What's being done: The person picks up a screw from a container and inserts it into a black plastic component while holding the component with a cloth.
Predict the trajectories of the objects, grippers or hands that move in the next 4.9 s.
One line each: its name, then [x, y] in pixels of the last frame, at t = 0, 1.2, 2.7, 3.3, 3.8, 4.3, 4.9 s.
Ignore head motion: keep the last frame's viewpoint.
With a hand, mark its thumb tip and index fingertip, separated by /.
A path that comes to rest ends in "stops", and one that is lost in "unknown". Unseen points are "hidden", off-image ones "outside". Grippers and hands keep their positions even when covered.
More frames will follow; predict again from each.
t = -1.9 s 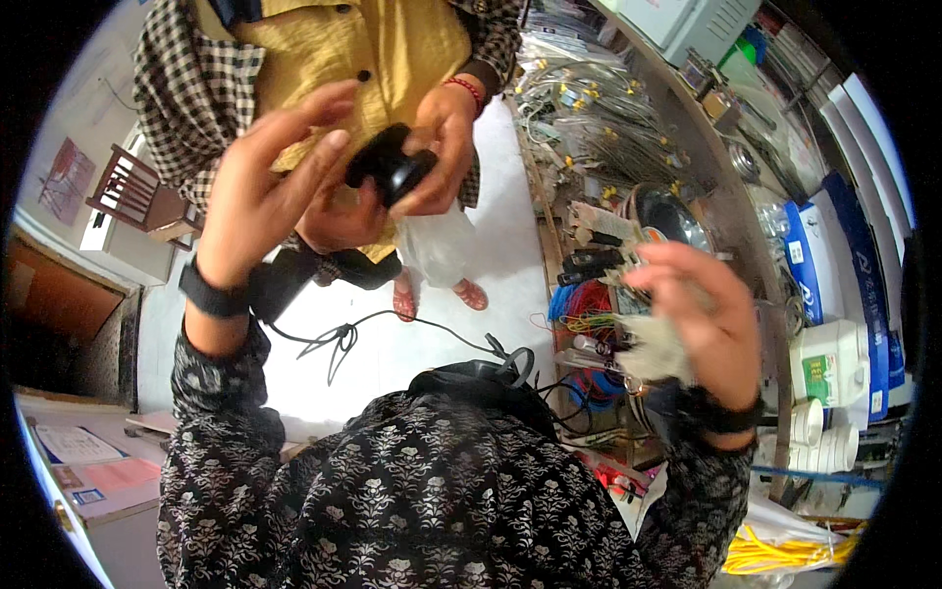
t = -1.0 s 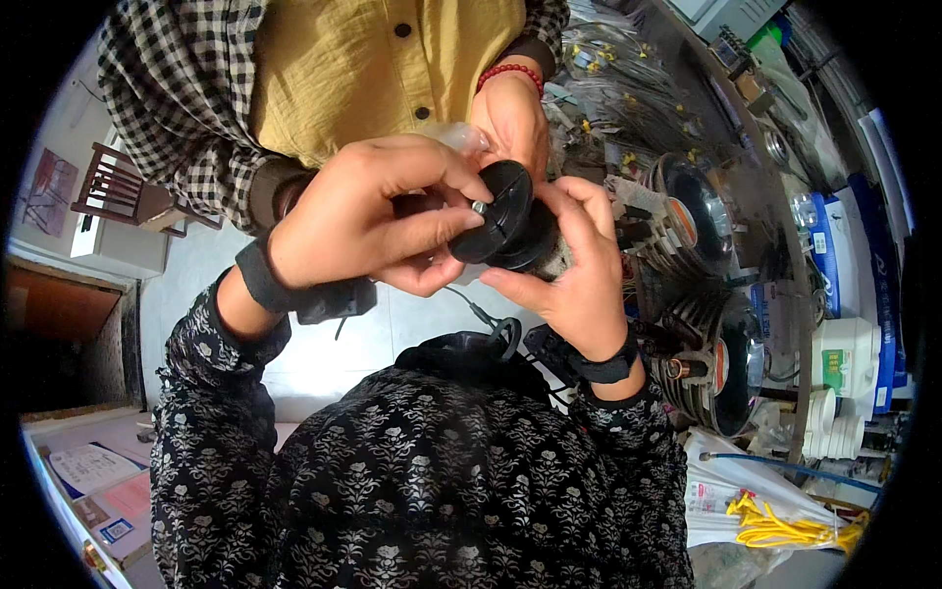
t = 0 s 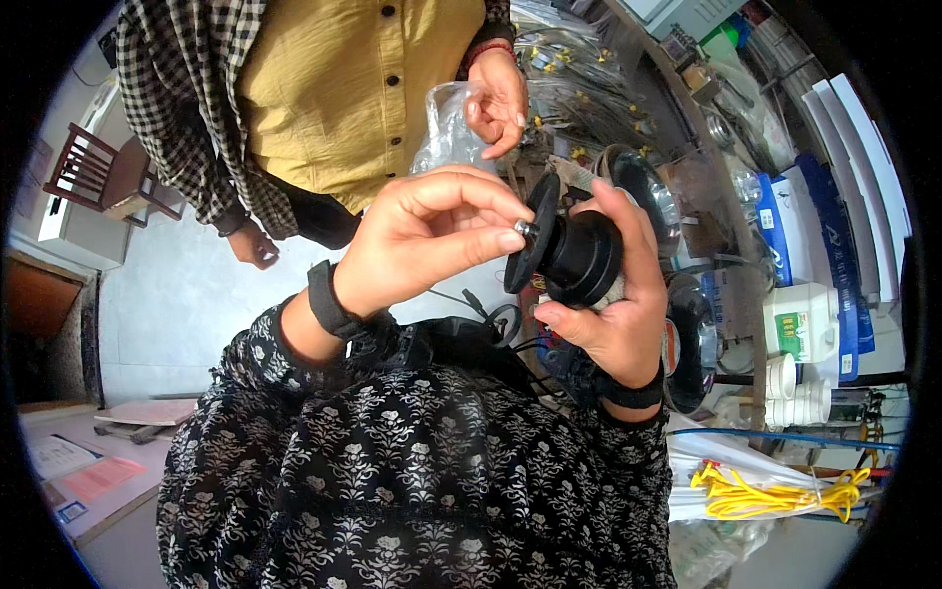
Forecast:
black plastic lid knob: [584, 258] [588, 276] [570, 270] [559, 270] [562, 272] [645, 247] [701, 323]
black plastic disc with center bolt: [533, 233] [540, 278] [519, 301] [509, 299] [510, 306] [499, 270] [489, 166]
beige cloth rag: [609, 292] [575, 341] [615, 268] [606, 268] [618, 291] [627, 311] [640, 375]
left hand: [506, 244]/[522, 216] [532, 280]/[540, 223] [511, 321]/[516, 278] [501, 318]/[506, 276] [499, 326]/[510, 284] [490, 265]/[482, 261] [468, 175]/[483, 162]
right hand: [530, 311]/[588, 191] [565, 335]/[580, 216] [584, 332]/[551, 224] [572, 330]/[537, 225] [570, 321]/[532, 224] [654, 236]/[600, 216] [745, 317]/[668, 281]

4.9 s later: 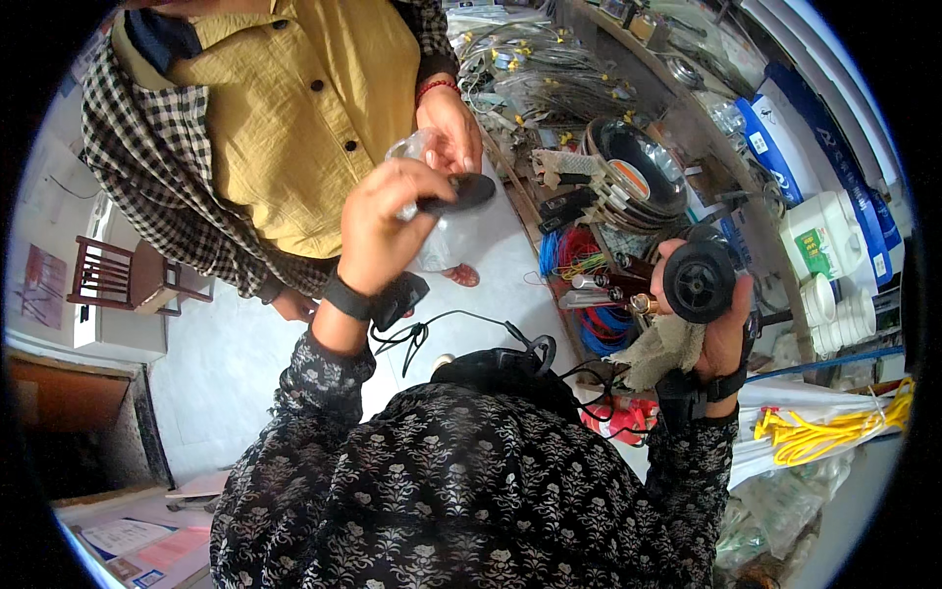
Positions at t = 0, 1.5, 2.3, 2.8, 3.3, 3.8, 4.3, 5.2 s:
black plastic lid knob: [699, 281] [762, 384] [783, 393] [783, 397] [782, 398] [785, 404] [758, 358] [737, 350]
black plastic disc with center bolt: [456, 193] hidden [713, 196] stops
small metal screw: hidden hidden hidden hidden [809, 258] [791, 277] [751, 314] [724, 354]
beige cloth rag: [658, 350] [748, 404] [768, 395] [767, 396] [767, 398] [768, 415] [740, 401] [722, 404]
left hand: [438, 209]/[444, 194] [813, 318]/[818, 300] [797, 249]/[795, 249] [802, 254]/[799, 251] [806, 257]/[815, 254] [795, 236]/[802, 233] [740, 311]/[753, 307] [705, 359]/[707, 355]
right hand: [750, 257]/[662, 246] [786, 397]/[744, 361] [804, 400]/[764, 381] [805, 403]/[764, 386] [805, 405]/[763, 387] [802, 406]/[771, 383] [795, 368]/[741, 323] [757, 391]/[729, 301]

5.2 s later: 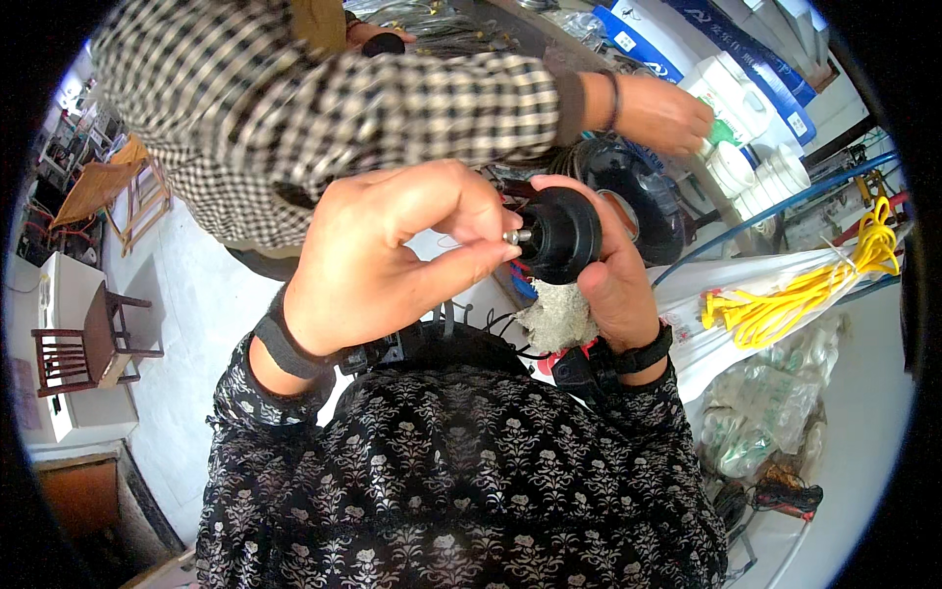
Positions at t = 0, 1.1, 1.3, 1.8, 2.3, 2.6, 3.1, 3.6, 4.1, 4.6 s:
black plastic lid knob: [558, 234] [566, 216] [549, 204] [516, 194] [492, 193] [483, 193] [476, 181] [422, 156] [404, 141] [410, 148]
small metal screw: [517, 236] [527, 219] [512, 210] [483, 198] [460, 195] [447, 194] [438, 184] [384, 161] [340, 140] [374, 152]
beige cloth rag: [558, 315] [572, 294] [560, 280] [545, 266] [521, 269] [509, 270] [501, 262] [462, 229] [449, 218] [451, 224]
left hand: [493, 251]/[477, 238] [513, 235]/[495, 227] [495, 227]/[476, 219] [454, 209]/[454, 208] [437, 206]/[449, 189] [428, 205]/[434, 184] [414, 193]/[419, 174] [372, 168]/[355, 158] [320, 153]/[333, 135] [364, 163]/[348, 144]
right hand: [594, 279]/[543, 182] [596, 266]/[551, 165] [563, 262]/[537, 150] [547, 226]/[497, 155] [521, 210]/[473, 156] [513, 222]/[466, 151] [503, 206]/[460, 140] [431, 178]/[413, 122] [423, 148]/[398, 119] [428, 168]/[401, 116]

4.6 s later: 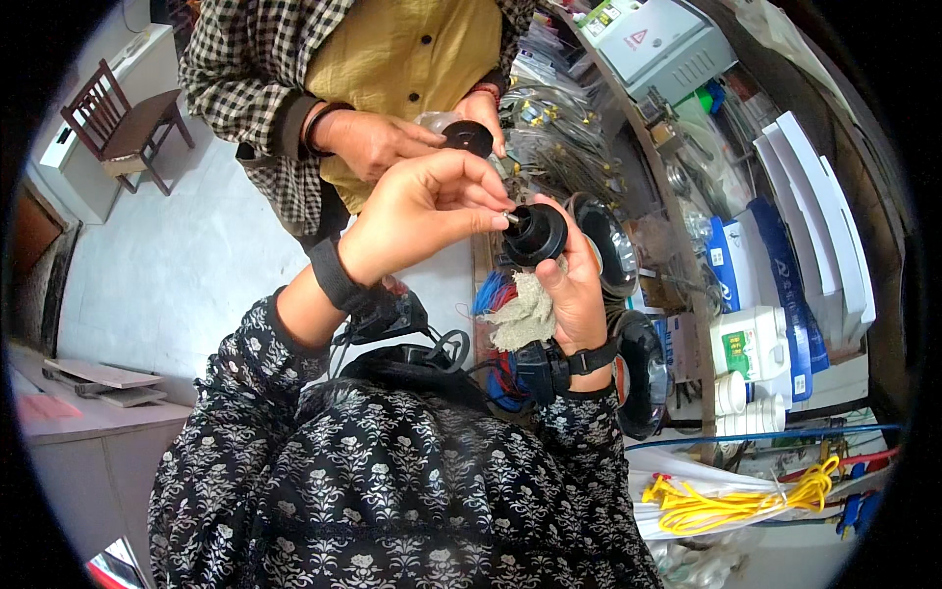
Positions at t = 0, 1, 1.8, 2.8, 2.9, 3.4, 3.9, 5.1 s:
black plastic lid knob: [534, 234] [531, 214] [545, 218] [550, 207] [550, 207] [574, 224] [543, 283] [574, 270]
small metal screw: [512, 218] [511, 201] [522, 211] [531, 193] [531, 190] [566, 195] hidden hidden
beige cloth rag: [521, 312] [532, 292] [546, 287] [546, 278] [545, 278] [552, 301] [535, 347] [539, 322]
left hand: [499, 221]/[498, 196] [499, 205]/[497, 189] [518, 214]/[513, 202] [522, 189]/[529, 179] [521, 187]/[528, 177] [537, 192]/[554, 188] [540, 241]/[543, 233] [569, 298]/[591, 245]
right hand: [544, 264]/[539, 202] [546, 228]/[531, 190] [542, 239]/[551, 192] [576, 207]/[539, 196] [576, 208]/[538, 195] [614, 243]/[564, 204] [565, 281]/[546, 251] [611, 260]/[589, 243]

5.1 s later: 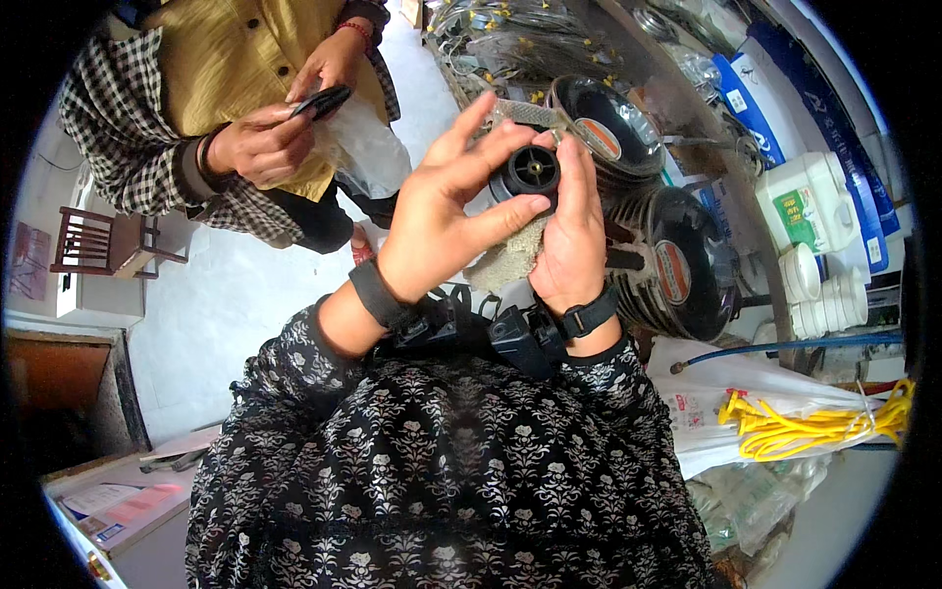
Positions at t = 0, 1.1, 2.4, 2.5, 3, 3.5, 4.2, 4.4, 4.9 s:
black plastic lid knob: [527, 175] [448, 198] [437, 213] [439, 214] [443, 207] [439, 195] [450, 203] [453, 202] [440, 185]
small metal screw: hidden [495, 191] [472, 204] [474, 205] [474, 198] [473, 191] [476, 195] [481, 199] [485, 182]
beige cloth rag: [508, 258] hidden hidden hidden hidden hidden hidden hidden [549, 265]
left hand: [534, 214]/[532, 136] [395, 141]/[481, 150] [400, 140]/[481, 170] [404, 141]/[481, 171] [412, 162]/[463, 158] [413, 154]/[457, 153] [419, 161]/[465, 159] [424, 167]/[465, 161] [457, 195]/[451, 147]
right hand: [574, 144]/[537, 133] [516, 205]/[505, 177] [499, 212]/[485, 188] [502, 213]/[490, 190] [490, 210]/[486, 193] [501, 206]/[487, 180] [523, 210]/[504, 192] [520, 210]/[505, 192] [499, 192]/[495, 203]

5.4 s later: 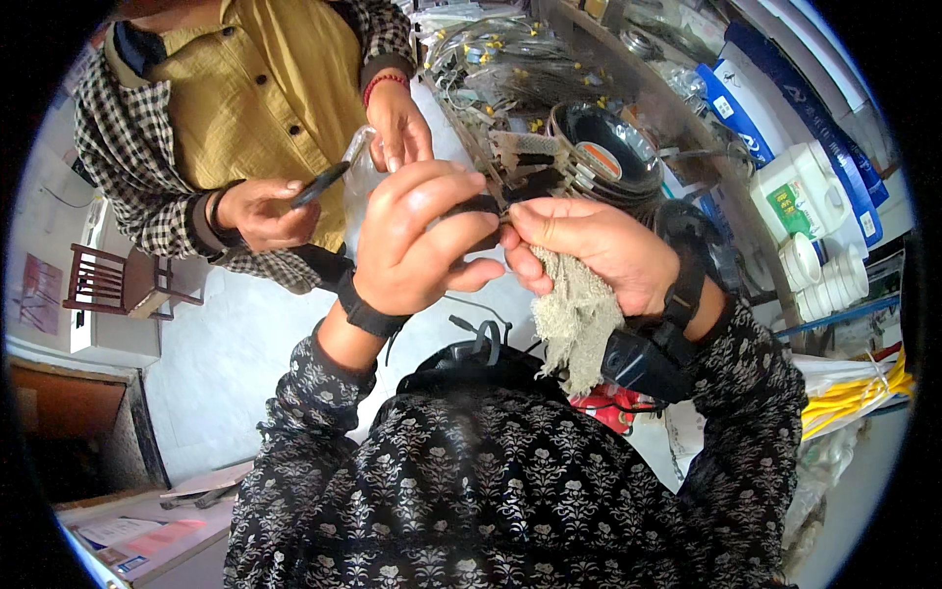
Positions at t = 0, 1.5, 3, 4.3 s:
black plastic lid knob: [471, 221] [375, 136] [343, 62] hidden
beige cloth rag: [575, 314] [732, 292] [673, 402] [673, 387]
left hand: [500, 267]/[476, 205] [360, 143]/[379, 137] [381, 278]/[385, 268] [379, 289]/[385, 285]
right hand: [522, 206]/[513, 245] [776, 218]/[746, 214] [704, 360]/[693, 351] [717, 352]/[722, 327]

